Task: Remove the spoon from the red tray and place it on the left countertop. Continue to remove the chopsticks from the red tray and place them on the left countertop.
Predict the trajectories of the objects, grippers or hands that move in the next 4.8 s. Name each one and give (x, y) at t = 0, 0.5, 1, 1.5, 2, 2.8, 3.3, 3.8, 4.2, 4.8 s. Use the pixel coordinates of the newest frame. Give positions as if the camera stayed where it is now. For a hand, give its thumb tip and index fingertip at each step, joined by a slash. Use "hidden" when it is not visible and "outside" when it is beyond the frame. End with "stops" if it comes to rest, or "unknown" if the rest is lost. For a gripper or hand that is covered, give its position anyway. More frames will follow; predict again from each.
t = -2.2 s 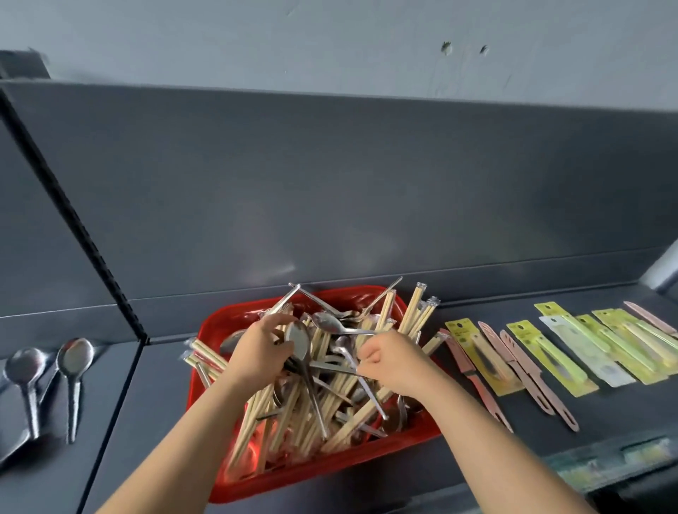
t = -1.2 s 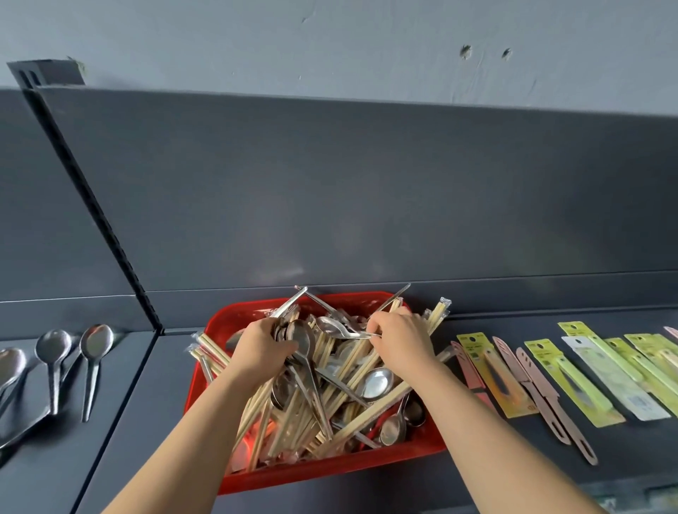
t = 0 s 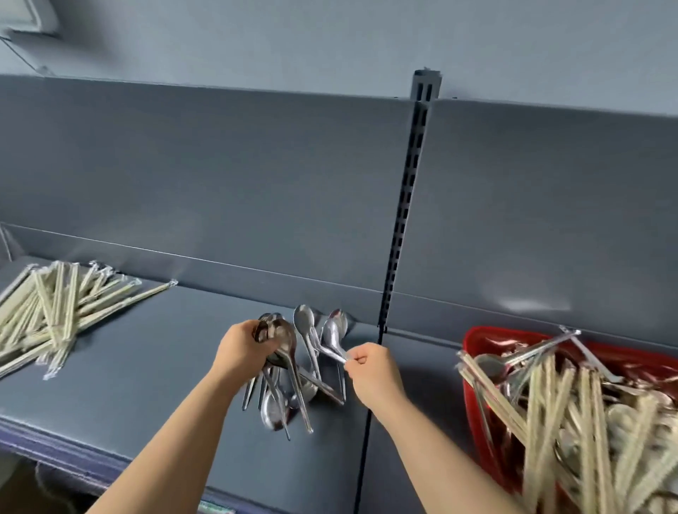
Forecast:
bunch of metal spoons: (286, 360) (280, 345) (314, 350) hidden hidden hidden hidden hidden hidden hidden
bunch of wrapped chopsticks: hidden hidden (531, 430) (560, 435) (546, 423) (573, 429) (561, 415) (521, 381) (214, 406) outside
small bunch of wrapped chopsticks: hidden hidden (620, 461) (620, 461) (609, 454) (643, 453) (629, 451) (597, 384) (324, 355) outside
left hand: (278, 338)/(270, 346) (276, 331)/(266, 316) (321, 316)/(319, 314) (563, 398)/(538, 396) (543, 396)/(536, 403) (590, 420)/(569, 418) (569, 402)/(556, 412) (519, 332)/(516, 357) (245, 351)/(243, 376) outside
right hand: (354, 366)/(346, 368) (341, 371)/(334, 369) (403, 361)/(408, 343) (654, 453)/(666, 476) (603, 440)/(632, 428) (632, 447)/(653, 464) (610, 431)/(626, 447) (576, 358)/(571, 375) (312, 349)/(324, 363) (1, 352)/(16, 364)

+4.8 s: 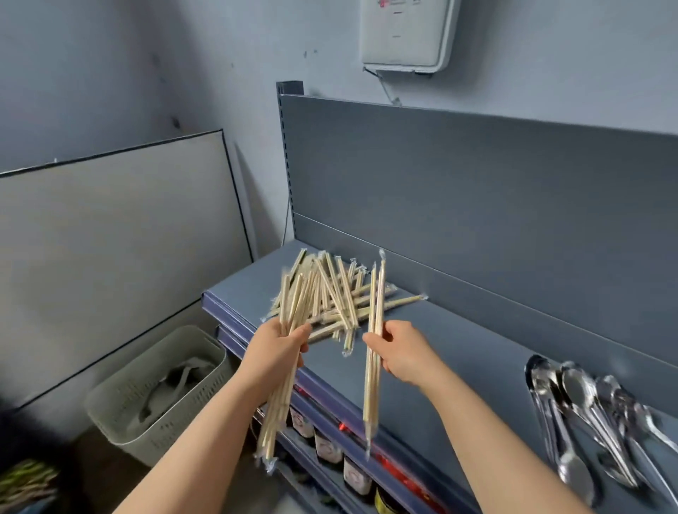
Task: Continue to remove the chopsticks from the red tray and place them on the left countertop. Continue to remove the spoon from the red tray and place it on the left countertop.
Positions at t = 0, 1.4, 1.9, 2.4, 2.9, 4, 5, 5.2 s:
bunch of wrapped chopsticks: (284, 355) (276, 280) (272, 266) hidden hidden hidden hidden hidden
small bunch of wrapped chopsticks: (375, 344) (324, 279) (320, 270) hidden hidden hidden hidden hidden
left hand: (307, 322)/(304, 338) (295, 278)/(281, 273) (344, 294)/(348, 293) outside outside outside outside outside
right hand: (365, 334)/(376, 348) (342, 289)/(358, 294) (417, 365)/(434, 367) unknown

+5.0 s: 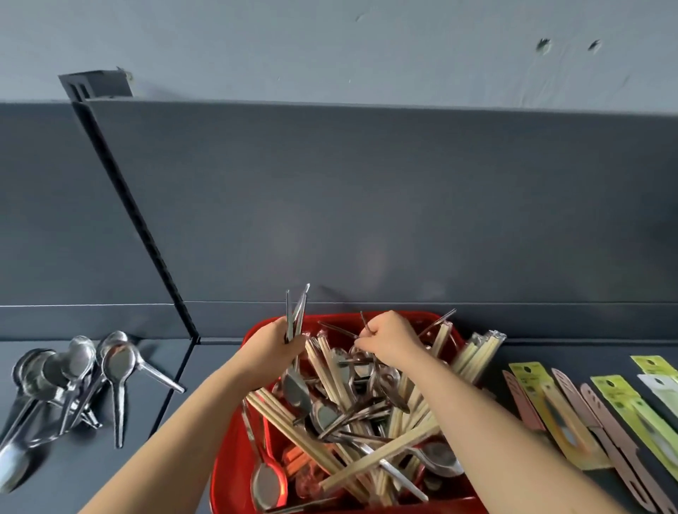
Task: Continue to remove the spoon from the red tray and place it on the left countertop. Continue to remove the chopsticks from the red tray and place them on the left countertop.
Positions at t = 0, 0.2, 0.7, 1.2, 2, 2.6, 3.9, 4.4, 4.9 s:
bunch of metal spoons: (295, 350) (303, 347) (331, 360) (269, 318) (24, 402) (36, 413) hidden hidden hidden
pair of metal spoons: (369, 355) (380, 343) (407, 341) (358, 323) (120, 391) (107, 401) hidden hidden hidden
bunch of wrapped chopsticks: hidden hidden hidden hidden hidden hidden (425, 386) (412, 378) (418, 381)
small bunch of wrapped chopsticks: (383, 453) (383, 453) (383, 453) (383, 453) (383, 453) (383, 453) (383, 453) (396, 441) (424, 419)
left hand: (303, 336)/(292, 346) (316, 333)/(306, 345) (354, 359)/(343, 363) (283, 289)/(278, 318) (54, 361)/(19, 387) (60, 359)/(55, 356) (409, 379)/(404, 357) (417, 377)/(411, 353) (435, 392)/(427, 383)
right hand: (356, 343)/(364, 348) (369, 317)/(373, 326) (410, 316)/(407, 321) (361, 296)/(359, 303) (125, 369)/(124, 378) (115, 382)/(135, 379) (459, 395)/(483, 373) (460, 389)/(475, 384) (489, 342)/(493, 343)

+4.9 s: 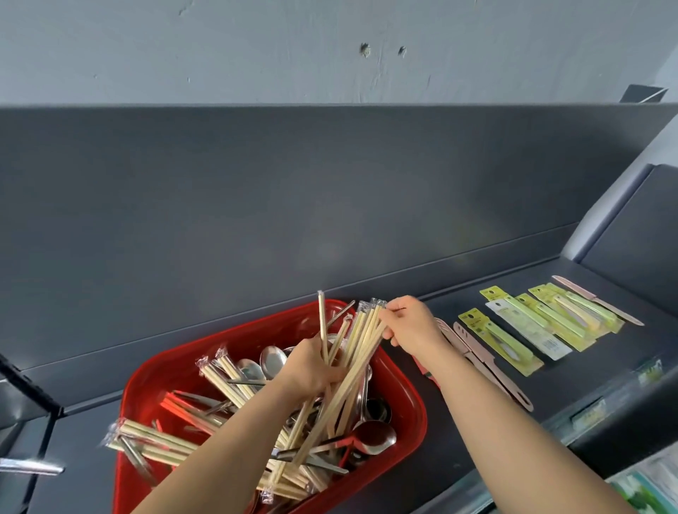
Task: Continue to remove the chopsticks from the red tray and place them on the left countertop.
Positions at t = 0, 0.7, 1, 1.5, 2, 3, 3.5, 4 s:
bunch of wrapped chopsticks: (328, 366) (329, 348) (322, 354) (310, 350) (181, 348) (143, 347) outside hidden
small bunch of wrapped chopsticks: (339, 397) (344, 372) (334, 383) (332, 375) (273, 386) (250, 346) (12, 407) hidden
left hand: (345, 370)/(337, 365) (354, 348)/(333, 360) (352, 366)/(344, 377) (333, 343)/(339, 350) (202, 314)/(198, 330) (160, 310)/(169, 324) outside unknown
right hand: (380, 311)/(384, 311) (365, 321)/(363, 311) (347, 319)/(353, 309) (347, 320)/(347, 303) (260, 349)/(269, 359) (245, 291)/(264, 308) (21, 316)/(73, 334) outside

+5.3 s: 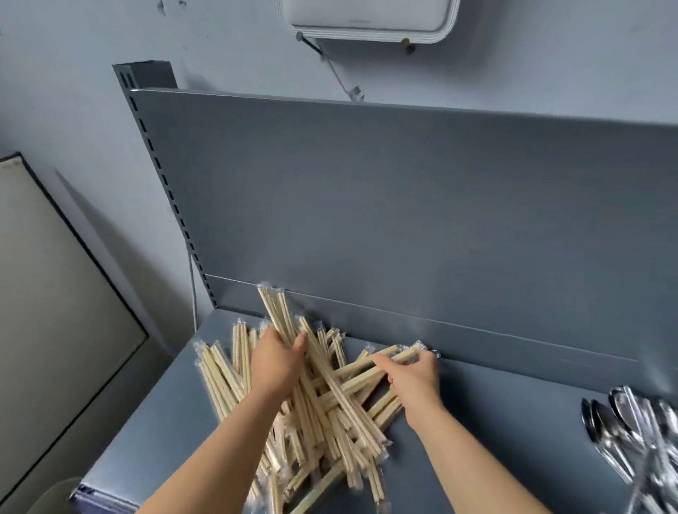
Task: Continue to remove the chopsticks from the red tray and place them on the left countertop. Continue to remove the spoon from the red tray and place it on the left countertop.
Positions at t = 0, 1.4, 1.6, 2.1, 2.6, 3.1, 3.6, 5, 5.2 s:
left hand: (305, 331)/(292, 338) outside outside outside outside outside outside outside outside

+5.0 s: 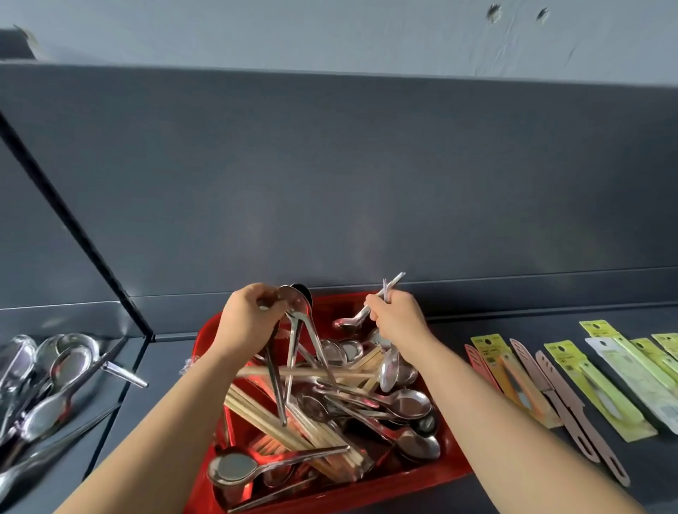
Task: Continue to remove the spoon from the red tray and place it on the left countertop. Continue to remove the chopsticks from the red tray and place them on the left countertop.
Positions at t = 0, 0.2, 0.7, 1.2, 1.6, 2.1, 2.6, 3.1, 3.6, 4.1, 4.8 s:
bunch of metal spoons: (293, 334) (278, 316) (133, 332) outside outside outside hidden hidden hidden hidden hidden
pair of metal spoons: (377, 323) (371, 303) (252, 300) (74, 383) (95, 391) (72, 407) (88, 400) stops
bunch of wrapped chopsticks: hidden (276, 418) (276, 418) (276, 418) (276, 418) (276, 418) (276, 418) (276, 418) (284, 415) (286, 406) (293, 397)
small bunch of wrapped chopsticks: (302, 372) (302, 372) (302, 372) (302, 372) (302, 372) (302, 372) (302, 372) (311, 307) (298, 357) (299, 360) (306, 367)
left hand: (283, 301)/(287, 300) (269, 281)/(276, 275) (120, 289)/(127, 285) outside outside outside (165, 357)/(172, 335) (226, 346)/(230, 330) (263, 399)/(263, 377) (267, 379)/(241, 375) (284, 364)/(288, 364)
right hand: (368, 298)/(370, 313) (373, 275)/(358, 283) (235, 268)/(245, 290) (60, 354)/(73, 359) (104, 369)/(88, 367) (90, 376)/(75, 377) (252, 356)/(253, 335) (324, 329)/(319, 336) (289, 397)/(309, 389) (295, 396)/(311, 384) (294, 383)/(306, 384)

